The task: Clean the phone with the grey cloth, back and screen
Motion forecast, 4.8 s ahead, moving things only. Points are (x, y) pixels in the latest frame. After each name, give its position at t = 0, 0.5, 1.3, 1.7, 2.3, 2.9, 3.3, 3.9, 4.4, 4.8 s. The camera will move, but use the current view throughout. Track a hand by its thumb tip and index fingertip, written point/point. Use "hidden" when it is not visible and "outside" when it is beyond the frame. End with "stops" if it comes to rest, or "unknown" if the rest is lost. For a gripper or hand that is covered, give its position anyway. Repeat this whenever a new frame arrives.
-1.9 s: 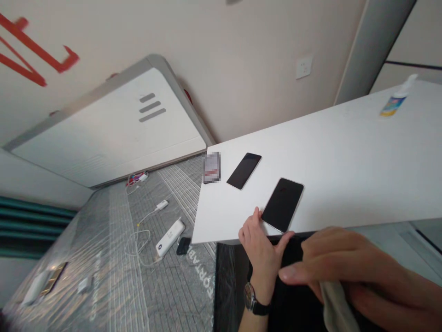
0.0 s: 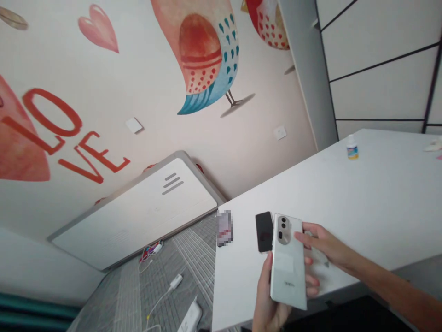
white-backed smartphone: (288, 261) (309, 257) (311, 261) (310, 259) (309, 254) (311, 265) (311, 255) (308, 268) (309, 261) (310, 259)
grey cloth: (315, 248) (336, 254) (318, 225) (307, 265) (304, 272) (308, 247) (307, 266) (309, 248) (326, 244) (322, 263)
left hand: (271, 249)/(306, 254) (317, 294)/(293, 262) (322, 298)/(295, 262) (319, 293)/(286, 259) (322, 290)/(284, 265) (321, 289)/(286, 267) (323, 287)/(284, 267) stops
right hand: (294, 233)/(288, 238) (308, 233)/(309, 235) (315, 225)/(304, 222) (313, 272)/(290, 253) (322, 301)/(294, 265) (321, 297)/(296, 253) (326, 295)/(297, 254) (324, 303)/(294, 266) (344, 283)/(314, 251) (348, 310)/(312, 267)

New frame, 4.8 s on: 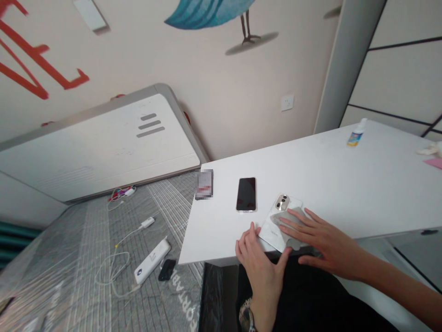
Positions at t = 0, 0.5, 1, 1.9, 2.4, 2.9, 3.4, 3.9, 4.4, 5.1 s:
grey cloth: (289, 228) (288, 203) (286, 210) (272, 238) (271, 229) (275, 230) (293, 219) (289, 196) (285, 197) (285, 203)
right hand: (297, 262)/(279, 229) (287, 233)/(274, 208) (286, 241)/(272, 213) (281, 268)/(259, 238) (276, 266)/(258, 230) (286, 274)/(266, 235) (299, 250)/(282, 221) (286, 228)/(275, 204) (284, 235)/(271, 209) (289, 228)/(279, 205)

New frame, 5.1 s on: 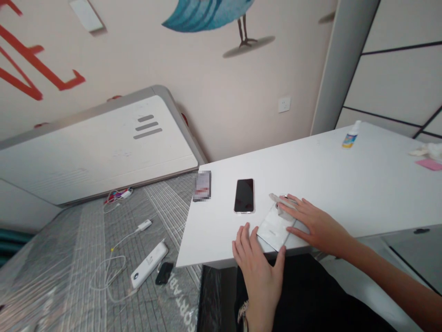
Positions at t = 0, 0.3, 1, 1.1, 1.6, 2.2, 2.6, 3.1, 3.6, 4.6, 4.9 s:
white-backed smartphone: (277, 226) (277, 226) (279, 222) (279, 219) (285, 218) (286, 220) (287, 232) (284, 234) (284, 229) stops
grey cloth: (282, 204) (289, 197) (284, 216) (278, 222) (274, 235) (284, 223) (297, 222) (286, 214) (276, 236) (287, 212) (283, 212)
left hand: (273, 245)/(258, 229) (270, 250)/(258, 232) (271, 245)/(272, 234) (271, 245)/(272, 234) (271, 247)/(275, 234) (268, 248)/(276, 234) (286, 252)/(278, 236) (286, 253)/(264, 232) (284, 250)/(261, 231) stops
right hand: (287, 229)/(277, 205) (290, 226)/(284, 198) (293, 252)/(278, 215) (292, 253)/(276, 215) (291, 272)/(275, 224) (293, 252)/(282, 217) (308, 227)/(291, 221) (289, 258)/(275, 223) (287, 260)/(272, 222) (289, 259)/(274, 222) (279, 264)/(266, 224)

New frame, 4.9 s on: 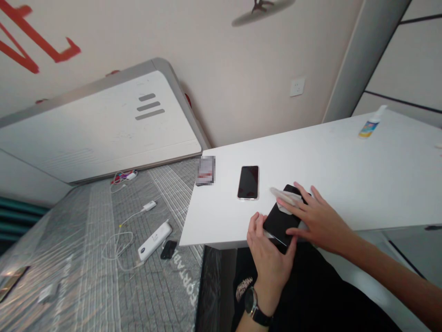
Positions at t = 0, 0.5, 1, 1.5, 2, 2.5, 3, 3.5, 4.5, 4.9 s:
white-backed smartphone: (285, 219) (287, 215) (286, 211) (285, 217) (284, 218) (286, 215) (285, 215) (284, 215) (278, 214) (275, 215)
grey cloth: (287, 200) (270, 217) (272, 209) (287, 195) (283, 201) (278, 212) (280, 212) (300, 196) (297, 199) (297, 195)
left hand: (287, 235)/(262, 217) (287, 237)/(260, 218) (281, 236)/(263, 216) (279, 240)/(258, 221) (278, 240)/(255, 223) (282, 238)/(253, 221) (284, 236)/(254, 220) (284, 236)/(254, 220) (271, 232)/(254, 214) (268, 230)/(256, 212)
right hand: (280, 250)/(269, 212) (267, 266)/(261, 219) (270, 249)/(265, 210) (281, 224)/(279, 194) (273, 245)/(268, 209) (279, 248)/(270, 210) (285, 251)/(275, 208) (297, 250)/(286, 211) (292, 234)/(288, 200) (291, 233)/(292, 197)

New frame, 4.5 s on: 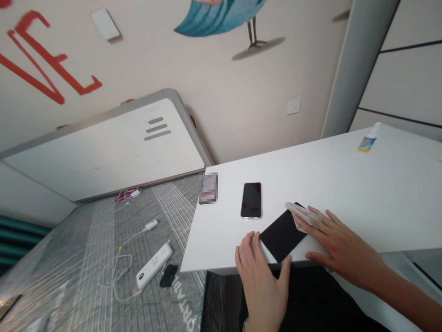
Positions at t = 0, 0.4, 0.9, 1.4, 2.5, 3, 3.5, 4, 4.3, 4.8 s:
white-backed smartphone: (285, 233) (281, 234) (286, 232) (285, 229) (284, 232) (283, 225) (258, 228) (283, 241) (269, 243) (277, 241)
grey cloth: (303, 217) (303, 212) (302, 204) (283, 226) (285, 222) (269, 247) (305, 202) (314, 207) (318, 235) (291, 207)
left hand: (278, 254)/(259, 233) (274, 251)/(261, 231) (275, 253)/(278, 237) (275, 253)/(280, 239) (275, 253)/(279, 239) (275, 253)/(278, 241) (244, 247)/(243, 236) (259, 258)/(258, 244) (249, 263)/(243, 249) (266, 261)/(254, 246)
right hand: (301, 256)/(293, 218) (299, 254)/(297, 215) (303, 245)/(298, 207) (294, 274)/(277, 226) (296, 267)/(280, 220) (286, 314)/(265, 245) (312, 227)/(299, 210) (306, 217)/(313, 217) (305, 228)/(315, 246) (304, 224)/(291, 212)

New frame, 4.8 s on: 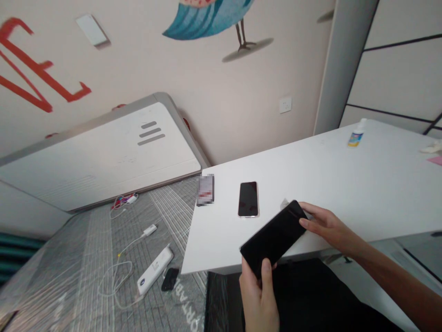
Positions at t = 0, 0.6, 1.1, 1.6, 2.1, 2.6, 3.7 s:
white-backed smartphone: (274, 238) (263, 250) (269, 260) (269, 265) (270, 263) (267, 262) (262, 244)
grey cloth: (286, 204) (254, 231) (259, 244) (264, 245) (258, 290) (266, 240) (288, 290)
left hand: (264, 258)/(253, 244) (243, 221)/(240, 206) (245, 227)/(262, 205) (244, 231)/(265, 209) (252, 228)/(268, 208) (244, 226)/(255, 210) (228, 233)/(255, 218)
right hand: (298, 220)/(286, 209) (277, 304)/(264, 242) outside/(262, 241) (281, 331)/(258, 242) outside/(253, 263) outside/(261, 248) (294, 296)/(275, 259)

